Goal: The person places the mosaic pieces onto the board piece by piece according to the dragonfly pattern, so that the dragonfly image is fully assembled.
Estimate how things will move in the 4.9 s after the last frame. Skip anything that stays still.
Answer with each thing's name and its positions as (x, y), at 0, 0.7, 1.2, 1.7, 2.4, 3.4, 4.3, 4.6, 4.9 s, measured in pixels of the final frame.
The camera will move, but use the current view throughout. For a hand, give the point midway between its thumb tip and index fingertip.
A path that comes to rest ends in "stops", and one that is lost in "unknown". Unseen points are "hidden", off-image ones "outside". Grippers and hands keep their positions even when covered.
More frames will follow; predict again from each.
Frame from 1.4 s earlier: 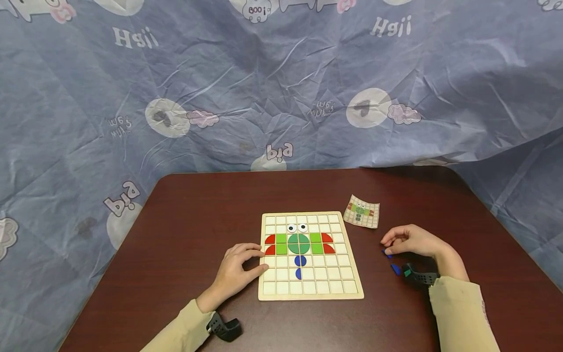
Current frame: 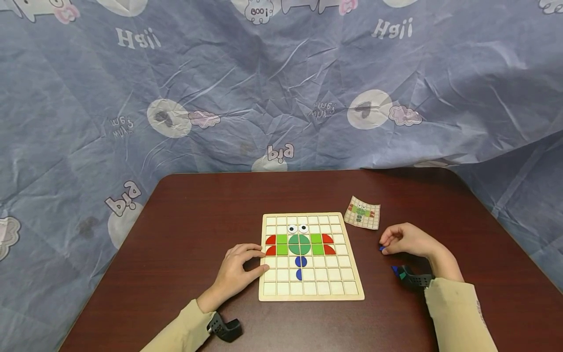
blue semicircle mosaic piece: (382, 247) (366, 238) (349, 232) (331, 239) (312, 260) (305, 275) stops
right hand: (390, 249) (373, 240) (355, 235) (335, 240) (317, 259) (310, 274) (311, 275) (313, 270) (321, 263)

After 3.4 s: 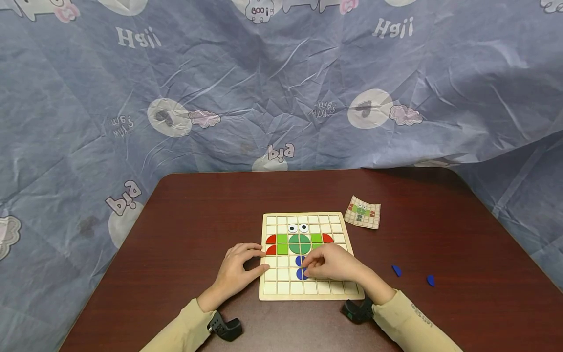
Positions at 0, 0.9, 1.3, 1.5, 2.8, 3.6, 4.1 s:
blue semicircle mosaic piece: (397, 271) (397, 271) (397, 271) (397, 271) (397, 271) (393, 261) (385, 265)
right hand: (311, 273) (311, 274) (314, 269) (321, 262) (393, 264) (399, 264) (391, 266)

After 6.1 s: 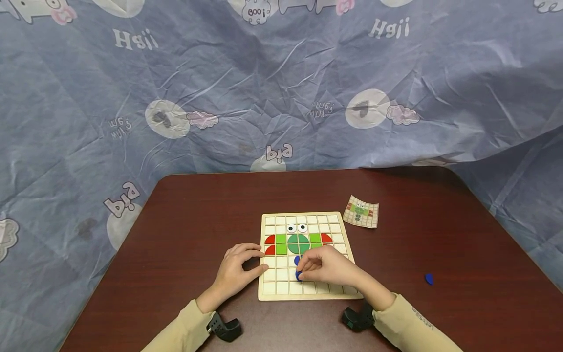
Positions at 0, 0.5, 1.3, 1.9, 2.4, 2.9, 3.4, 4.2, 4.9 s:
blue semicircle mosaic piece: (298, 276) (298, 286) stops
right hand: (305, 277) (302, 287) (303, 288) (303, 288) (318, 273) (364, 259) (405, 256) (436, 268) (431, 274)

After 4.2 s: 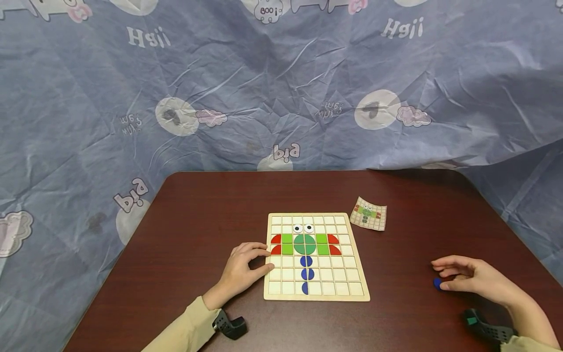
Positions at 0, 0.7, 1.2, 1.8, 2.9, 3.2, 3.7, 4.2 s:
blue semicircle mosaic piece: (437, 284) (435, 281) (431, 278) (427, 268) (341, 269) (328, 274) (315, 283) (312, 288)
right hand: (445, 273) (440, 280) (439, 280) (432, 269) (347, 268) (334, 273) (320, 282) (317, 286)

